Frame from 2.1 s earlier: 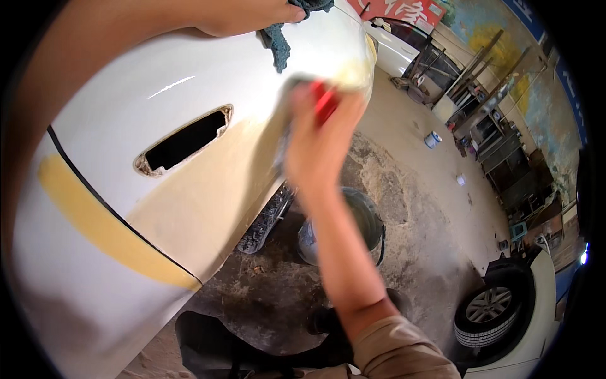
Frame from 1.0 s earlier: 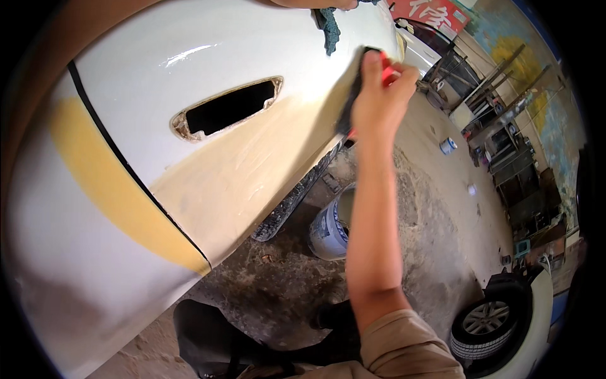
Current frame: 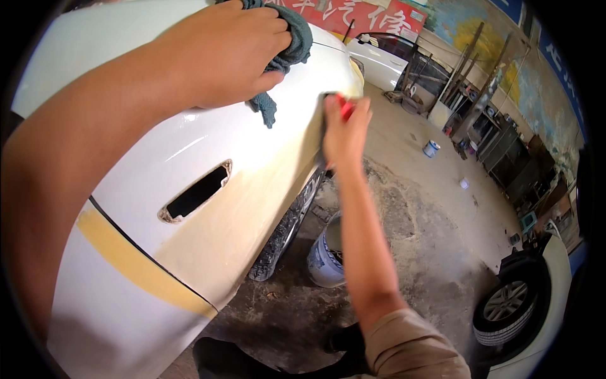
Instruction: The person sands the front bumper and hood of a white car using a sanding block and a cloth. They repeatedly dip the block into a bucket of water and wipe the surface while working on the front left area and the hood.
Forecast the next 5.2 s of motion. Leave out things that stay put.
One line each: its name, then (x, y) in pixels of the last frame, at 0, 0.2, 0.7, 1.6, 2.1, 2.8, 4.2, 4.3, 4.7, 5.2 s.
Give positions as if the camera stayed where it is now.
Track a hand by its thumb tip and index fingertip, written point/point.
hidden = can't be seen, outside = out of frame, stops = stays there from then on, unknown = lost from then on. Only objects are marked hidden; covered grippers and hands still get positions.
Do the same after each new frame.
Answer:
blue-grey cloth: (287, 49) (294, 54) (291, 75) (352, 104) (374, 227) hidden hidden hidden hidden hidden
red sanding block with green base: (342, 111) (357, 111) (374, 104) (432, 194) (442, 206) (426, 230) (404, 260) stops
green and black sanding pad: hidden hidden (348, 256) (348, 256) (348, 256) hidden (288, 274) (295, 269) (303, 250) (315, 235)
worn dark sandpaper sheet: (325, 128) (338, 127) (355, 109) (394, 186) (404, 196) (383, 225) (340, 235) (351, 227) (324, 239) (323, 250)
left hand: (281, 75)/(280, 51) (294, 85)/(295, 61) (276, 100)/(293, 63) (355, 105)/(350, 97) (375, 228)/(372, 217) (328, 265)/(322, 259) (295, 271)/(291, 263) (295, 261)/(295, 255) (301, 232)/(311, 227) (317, 241)/(316, 236)
right hand: (335, 108)/(353, 111) (352, 111)/(366, 114) (361, 87)/(372, 93) (403, 168)/(403, 171) (415, 178)/(414, 181) (386, 201)/(376, 202) (353, 226)/(349, 217) (360, 218)/(355, 204) (330, 234)/(323, 220) (330, 230)/(322, 230)

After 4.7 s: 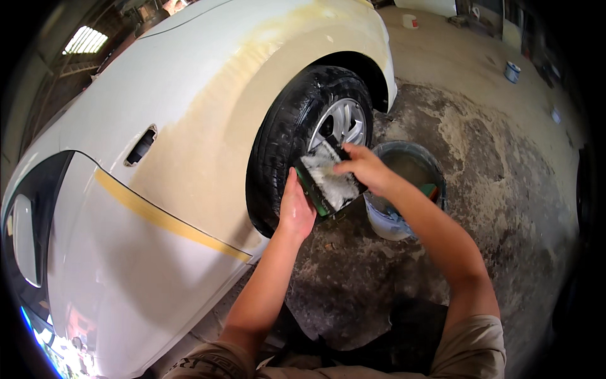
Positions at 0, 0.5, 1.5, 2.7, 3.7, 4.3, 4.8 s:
green and black sanding pad: (312, 189) (313, 170) (310, 184) hidden (299, 192) (302, 184) (370, 155)
worn dark sandpaper sheet: (330, 175) (318, 186) (313, 187) (301, 171) (297, 195) (303, 190) (370, 159)
left hand: (293, 169)/(314, 163) (305, 175)/(308, 171) (293, 179)/(300, 169) (316, 209)/(312, 191) (306, 207)/(283, 173) (314, 210)/(292, 175) (385, 193)/(367, 158)
right hand: (335, 169)/(329, 154) (319, 162)/(317, 164) (313, 166)/(312, 165) (290, 170)/(296, 153) (297, 185)/(281, 169) (307, 167)/(288, 164) (370, 134)/(366, 132)

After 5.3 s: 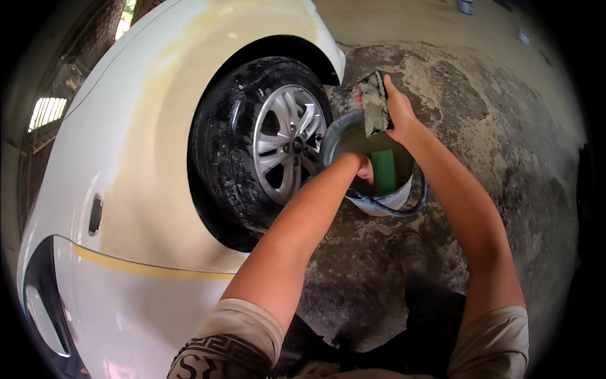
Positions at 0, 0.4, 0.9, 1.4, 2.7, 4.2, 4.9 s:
blue-grey cloth: hidden hidden hidden (329, 118) (81, 180) (84, 199) (90, 196)
green and black sanding pad: (376, 104) (370, 112) (363, 108) (393, 86) (140, 240) (104, 228) (107, 226)
worn dark sandpaper sheet: (374, 104) (369, 112) (362, 108) (391, 87) (141, 241) (106, 230) (109, 228)
left hand: (373, 191)/(362, 181) (376, 200)/(369, 199) (383, 194)/(379, 189) (331, 96)/(316, 97) (72, 185)/(64, 166) (69, 193)/(64, 182) (70, 182)/(72, 176)
right hand: (384, 77)/(361, 87) (377, 81)/(359, 96) (370, 77)/(352, 90) (396, 58)/(377, 64) (142, 243)/(127, 234) (114, 240)/(101, 226) (110, 229)/(100, 216)

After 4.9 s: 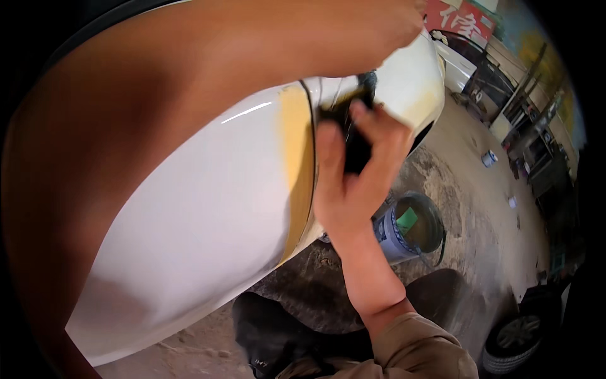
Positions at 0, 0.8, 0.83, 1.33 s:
blue-grey cloth: (367, 81) (390, 81) (392, 85) (394, 70)
green and black sanding pad: (348, 131) (397, 124) (405, 118) (399, 120)
worn dark sandpaper sheet: (350, 137) (397, 126) (405, 120) (399, 122)
left hand: (392, 43)/(385, 39) (376, 41)/(369, 31) (375, 43)/(368, 33) (377, 19)/(380, 11)
right hand: (345, 139)/(374, 119) (391, 115)/(404, 118) (404, 105)/(412, 113) (386, 111)/(397, 117)

